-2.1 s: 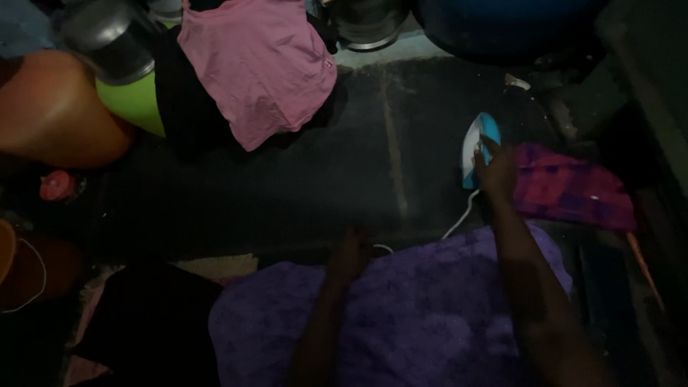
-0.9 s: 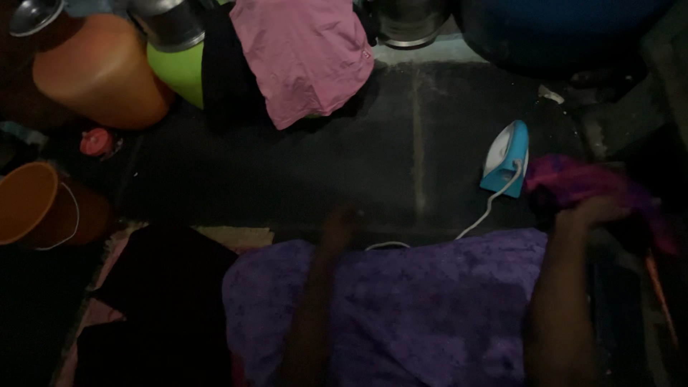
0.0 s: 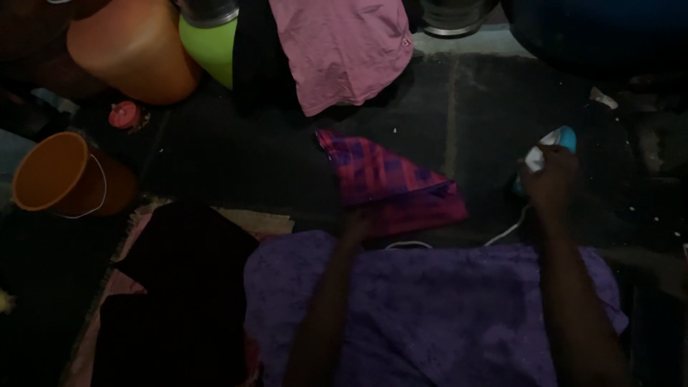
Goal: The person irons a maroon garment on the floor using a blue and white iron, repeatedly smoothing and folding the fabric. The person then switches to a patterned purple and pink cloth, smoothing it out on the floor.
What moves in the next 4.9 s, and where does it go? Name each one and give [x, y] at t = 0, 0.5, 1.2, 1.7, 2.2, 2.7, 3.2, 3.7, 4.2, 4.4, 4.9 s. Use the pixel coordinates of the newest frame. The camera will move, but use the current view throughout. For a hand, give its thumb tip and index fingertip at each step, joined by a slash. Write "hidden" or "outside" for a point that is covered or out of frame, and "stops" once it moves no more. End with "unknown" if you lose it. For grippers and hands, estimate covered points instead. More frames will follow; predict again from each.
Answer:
blue and white iron: [546, 158] [563, 175] [585, 194] stops
pink and purple patterned cloth: [391, 188] [387, 187] [393, 189] [397, 191] [395, 195] [388, 178] [415, 176] [415, 176] [427, 179] stops
left hand: [368, 206]/[369, 200] [370, 208]/[369, 199] [389, 223]/[394, 210] [384, 214]/[377, 196] [371, 204]/[373, 192] [343, 187]/[334, 174] [390, 222]/[391, 209] [375, 212]/[365, 194] [355, 209]/[337, 192] [377, 222]/[362, 195] [396, 203]/[390, 183]
right hand: [520, 163]/[538, 147] [560, 184]/[597, 166] [413, 245]/[414, 224] [416, 239]/[416, 227] [437, 238]/[437, 230] [440, 209]/[454, 186] [456, 190]/[469, 172] [456, 192]/[456, 182] [457, 192]/[470, 170] [412, 231]/[409, 206] [433, 195]/[432, 177]

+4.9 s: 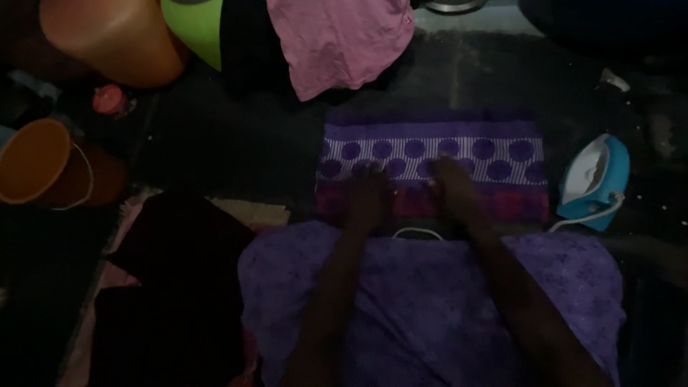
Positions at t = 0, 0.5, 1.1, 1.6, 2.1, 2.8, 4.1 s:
pink and purple patterned cloth: [432, 164] [432, 164] [432, 164] [432, 164] [432, 164] [430, 163] [457, 167]
left hand: [394, 193]/[388, 172] [396, 168]/[387, 144] [375, 125]/[363, 102] [359, 147]/[359, 133] [365, 202]/[355, 183] [342, 195]/[338, 184] [306, 121]/[301, 116]
right hand: [433, 186]/[433, 167] [457, 148]/[467, 127] [486, 111]/[507, 94] [482, 139]/[492, 138] [481, 200]/[495, 167] [501, 218]/[517, 200] [625, 92]/[640, 71]

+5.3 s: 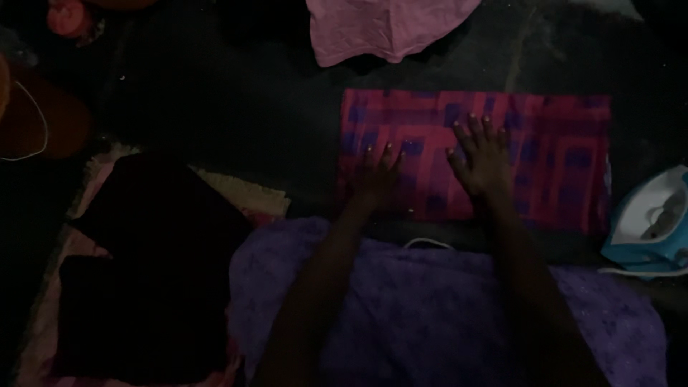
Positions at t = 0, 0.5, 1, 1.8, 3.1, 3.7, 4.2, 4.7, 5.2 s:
blue and white iron: [651, 220] [651, 220] [651, 220] [651, 220] [651, 220] [651, 220] [651, 220] [680, 224] [639, 219]
pink and purple patterned cloth: [474, 159] [474, 159] [474, 159] [474, 159] [474, 159] [482, 159] [486, 168] stops
left hand: [409, 199]/[406, 147] [432, 196]/[412, 156] [473, 171]/[474, 146] [466, 209]/[477, 180] [390, 129]/[385, 128] [442, 197]/[435, 179] [459, 270]/[463, 241] [458, 284]/[455, 256] [454, 283]/[454, 252]
right hand: [451, 151]/[460, 123] [513, 171]/[548, 151] [483, 181]/[499, 156] [481, 182]/[499, 154] [480, 175]/[496, 149] [480, 205]/[494, 181] [493, 235]/[493, 218] [672, 241]/outside [661, 220]/[684, 230]

